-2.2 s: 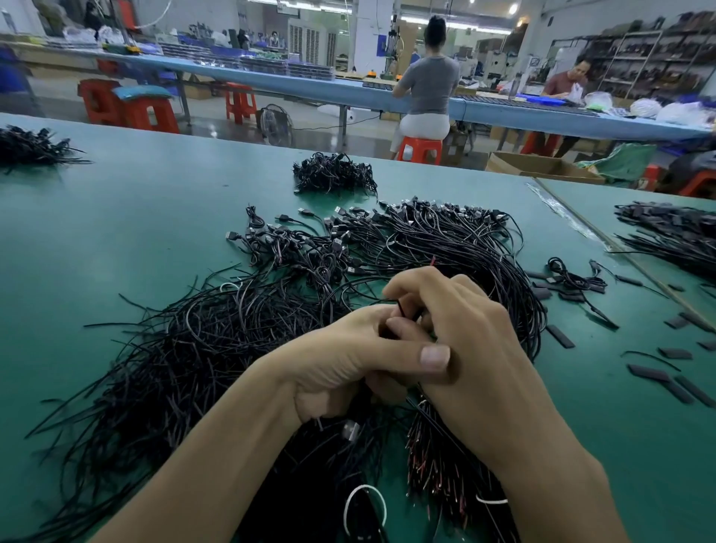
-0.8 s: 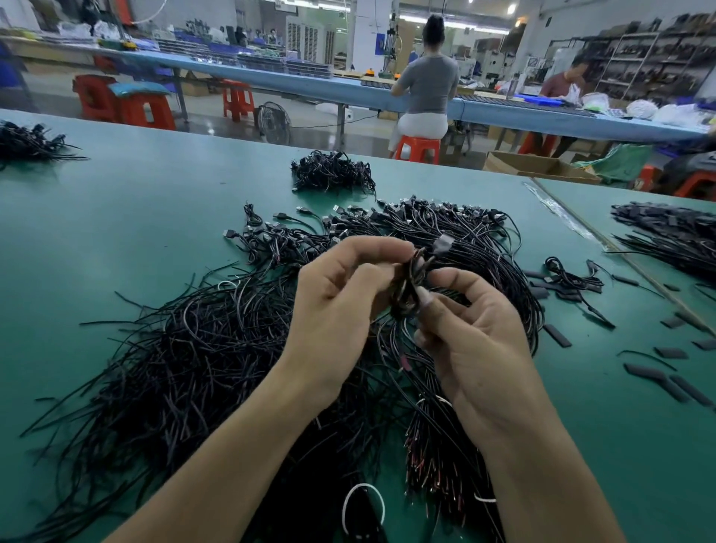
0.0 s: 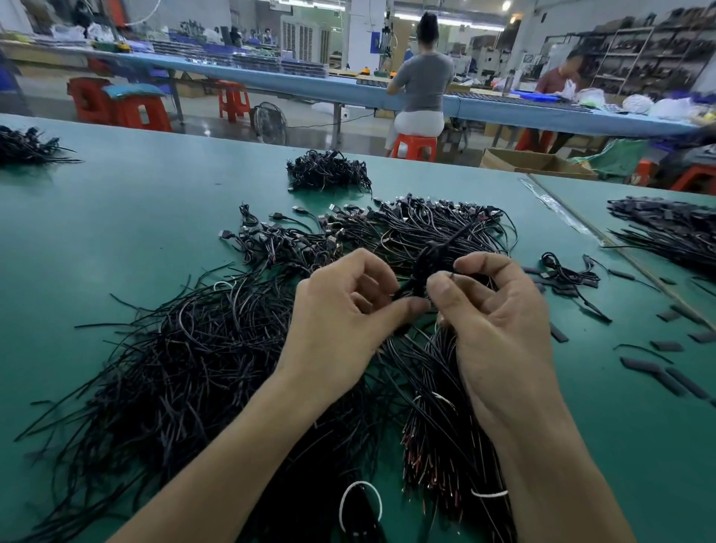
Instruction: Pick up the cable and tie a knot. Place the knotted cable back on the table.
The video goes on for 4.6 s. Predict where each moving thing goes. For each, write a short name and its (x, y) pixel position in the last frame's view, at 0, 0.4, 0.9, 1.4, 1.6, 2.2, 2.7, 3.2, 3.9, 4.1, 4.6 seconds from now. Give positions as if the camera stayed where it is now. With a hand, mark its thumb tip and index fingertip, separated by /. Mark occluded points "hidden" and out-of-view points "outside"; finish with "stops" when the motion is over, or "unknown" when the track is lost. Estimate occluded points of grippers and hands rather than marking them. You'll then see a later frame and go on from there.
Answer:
black USB cable: (425, 280) (405, 280) (417, 297) (402, 286) (406, 295) (333, 243) hidden hidden hidden hidden hidden
black USB cable: hidden hidden hidden hidden hidden hidden (393, 352) (397, 283) (405, 309) (394, 290) (439, 319)
left hand: (437, 302)/(402, 290) (377, 247)/(390, 246) (445, 318)/(399, 285) (405, 303)/(390, 272) (398, 268)/(399, 266) (343, 247)/(339, 209) (359, 326)/(397, 313) (375, 255)/(343, 284) (406, 303)/(363, 326) (405, 288)/(359, 306) (450, 364)/(384, 414)
right hand: (426, 278)/(451, 263) (394, 297)/(408, 283) (423, 278)/(443, 266) (407, 292)/(422, 279) (403, 299)/(421, 284) (382, 346)/(381, 342) (394, 363)/(392, 363) (458, 300)/(430, 306) (420, 287)/(410, 230) (413, 280)/(408, 311) (497, 258)/(474, 288)

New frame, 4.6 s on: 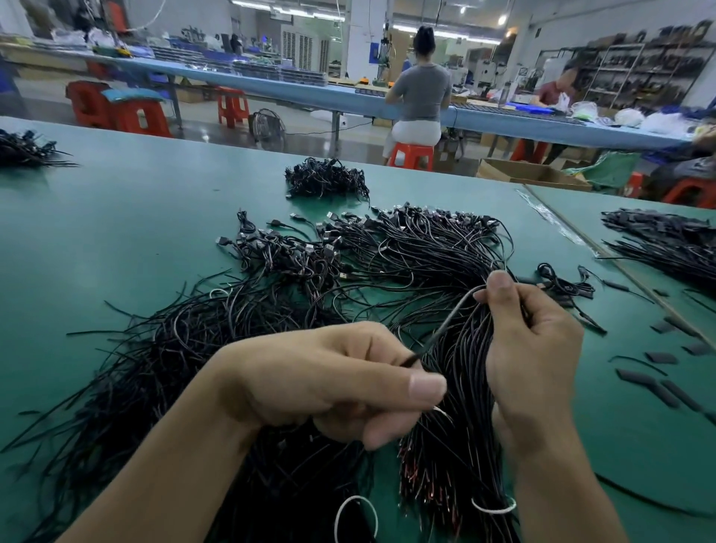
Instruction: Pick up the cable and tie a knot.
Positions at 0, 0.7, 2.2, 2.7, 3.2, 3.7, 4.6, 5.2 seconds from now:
black USB cable: (439, 331) (389, 315) (382, 304) (372, 363) (376, 352) (317, 258) (326, 249) (376, 307)
left hand: (451, 380)/(383, 430) (404, 291)/(405, 340) (394, 283)/(411, 320) (411, 290)/(364, 355) (413, 275)/(447, 338) (302, 220)/(320, 291) (307, 211)/(341, 273) (383, 279)/(386, 323)
right hand: (496, 270)/(472, 299) (403, 302)/(400, 339) (386, 343)/(389, 371) (409, 317)/(413, 324) (388, 289)/(405, 299) (306, 401)/(336, 403) (307, 415)/(322, 408) (396, 304)/(414, 271)

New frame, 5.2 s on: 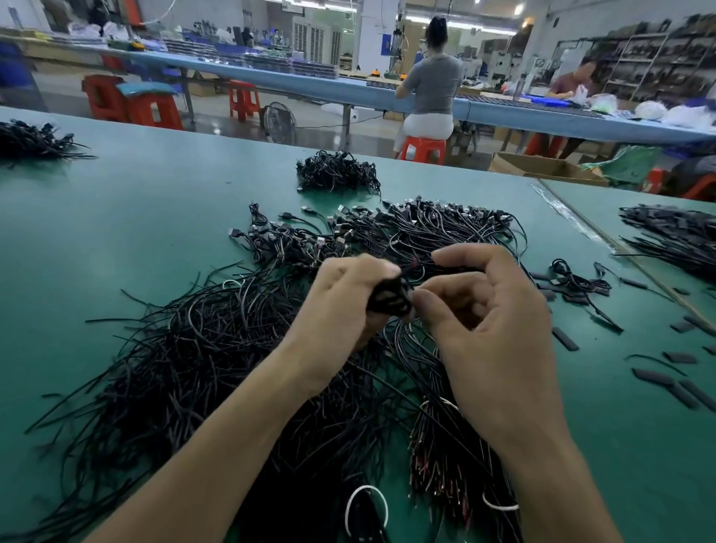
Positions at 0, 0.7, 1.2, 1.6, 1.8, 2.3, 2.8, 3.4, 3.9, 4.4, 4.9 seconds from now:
black USB cable: (389, 297) (383, 278) (374, 340) (379, 342) (389, 357) (392, 362) (395, 367) (427, 282) (436, 273) (430, 279) (436, 277)
left hand: (397, 269)/(399, 313) (358, 226)/(403, 296) (379, 320)/(386, 339) (414, 295)/(398, 346) (414, 419)/(409, 378) (416, 404)/(414, 391) (412, 405)/(409, 392) (436, 286)/(456, 260) (415, 283)/(433, 240) (428, 282)/(408, 246) (433, 299)/(444, 284)
right hand: (410, 294)/(429, 261) (384, 320)/(408, 281) (378, 331)/(362, 311) (398, 321)/(389, 306) (400, 340)/(385, 307) (396, 352)/(379, 310) (393, 354)/(375, 333) (440, 274)/(456, 271) (428, 287)/(450, 282) (413, 300)/(429, 292) (432, 292)/(448, 290)

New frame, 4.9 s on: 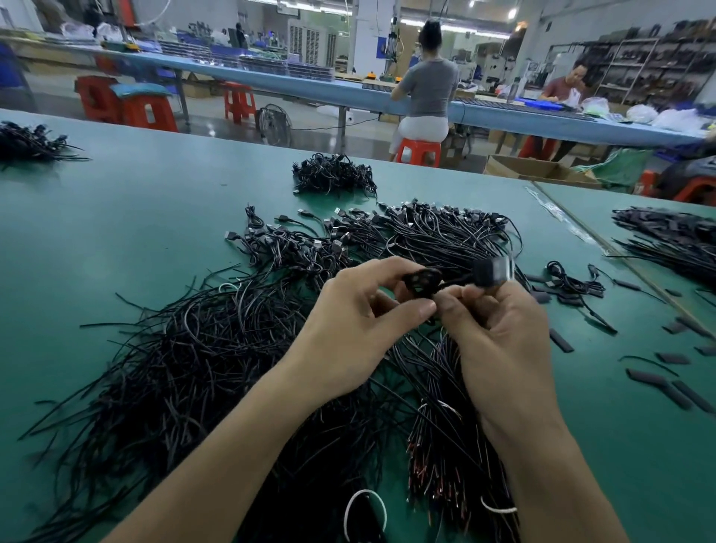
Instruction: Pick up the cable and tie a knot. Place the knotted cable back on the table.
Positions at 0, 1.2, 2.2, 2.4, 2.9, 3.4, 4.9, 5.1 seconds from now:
black USB cable: (434, 281) (430, 311) (411, 287) (352, 243) hidden hidden hidden hidden
black USB cable: hidden hidden hidden hidden (412, 365) (416, 350) (439, 254) (440, 268)
left hand: (432, 303)/(442, 288) (437, 288)/(402, 276) (409, 305)/(396, 264) (358, 256)/(352, 232) (354, 312)/(399, 305) (363, 326)/(403, 317) (390, 251)/(367, 268) (405, 271)/(375, 315)
right hand: (430, 296)/(446, 294) (415, 306)/(445, 304) (422, 298)/(433, 293) (419, 330)/(415, 326) (412, 362)/(413, 360) (423, 345)/(422, 343) (536, 251)/(513, 278) (473, 296)/(467, 310)

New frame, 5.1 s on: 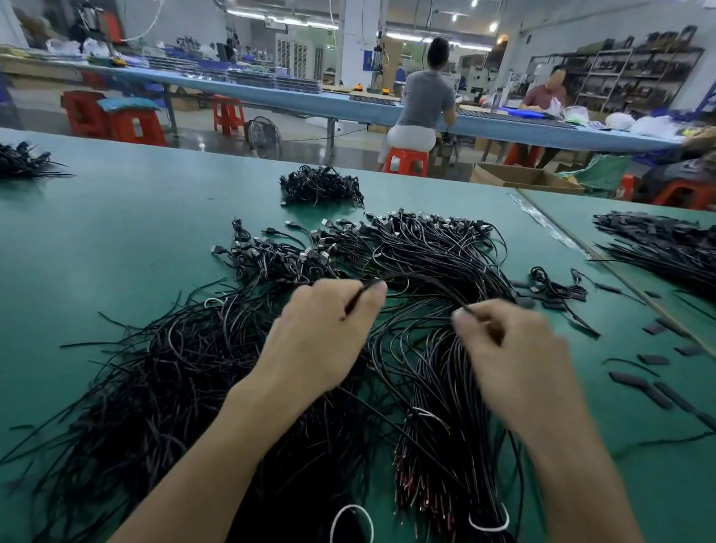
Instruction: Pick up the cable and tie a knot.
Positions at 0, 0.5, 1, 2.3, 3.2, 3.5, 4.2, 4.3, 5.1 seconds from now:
black USB cable: (420, 280) (428, 321) (378, 319) (337, 315) (362, 379) (377, 372) (337, 291) (328, 279) (335, 286)
left hand: (385, 284)/(357, 328) (468, 343)/(425, 435) (381, 268)/(395, 326) (346, 226)/(365, 271) (418, 301)/(364, 362) (410, 296)/(415, 338) (330, 243)/(373, 297) (314, 231)/(346, 300) (329, 249)/(358, 313)
right hand: (453, 306)/(448, 320) (442, 283)/(424, 311) (389, 314)/(383, 348) (376, 328)/(366, 358) (400, 328)/(410, 337) (389, 312)/(407, 325) (382, 327)/(390, 350) (336, 397)/(355, 395) (406, 333)/(413, 328)

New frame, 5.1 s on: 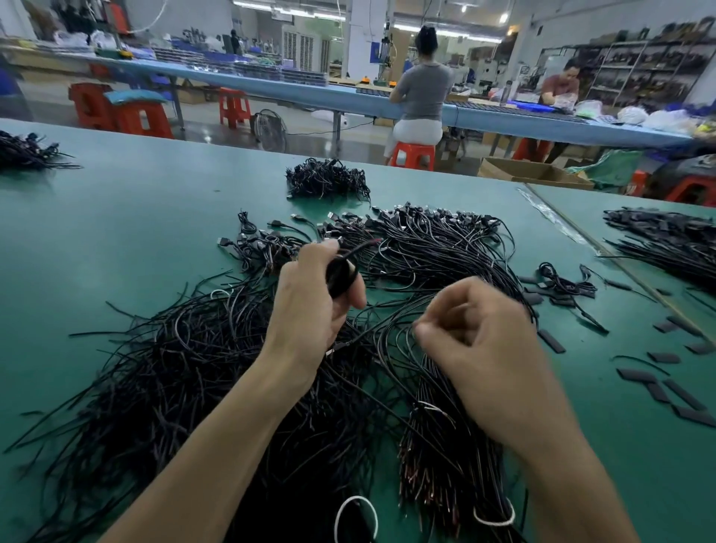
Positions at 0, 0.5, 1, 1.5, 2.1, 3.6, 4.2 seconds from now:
black USB cable: (341, 277) (383, 309) (365, 286) (365, 329) (369, 354) (402, 361) (403, 358)
left hand: (335, 240)/(364, 304) (384, 260)/(439, 280) (347, 239)/(406, 285) (368, 263)/(348, 325) (388, 333)/(385, 348) (425, 391)/(416, 379) (422, 375)/(429, 381)
right hand: (412, 325)/(420, 320) (399, 324)/(423, 301) (374, 312)/(392, 306) (373, 344)/(362, 337) (391, 341)/(370, 346) (402, 345)/(396, 344) (404, 339)/(391, 329)

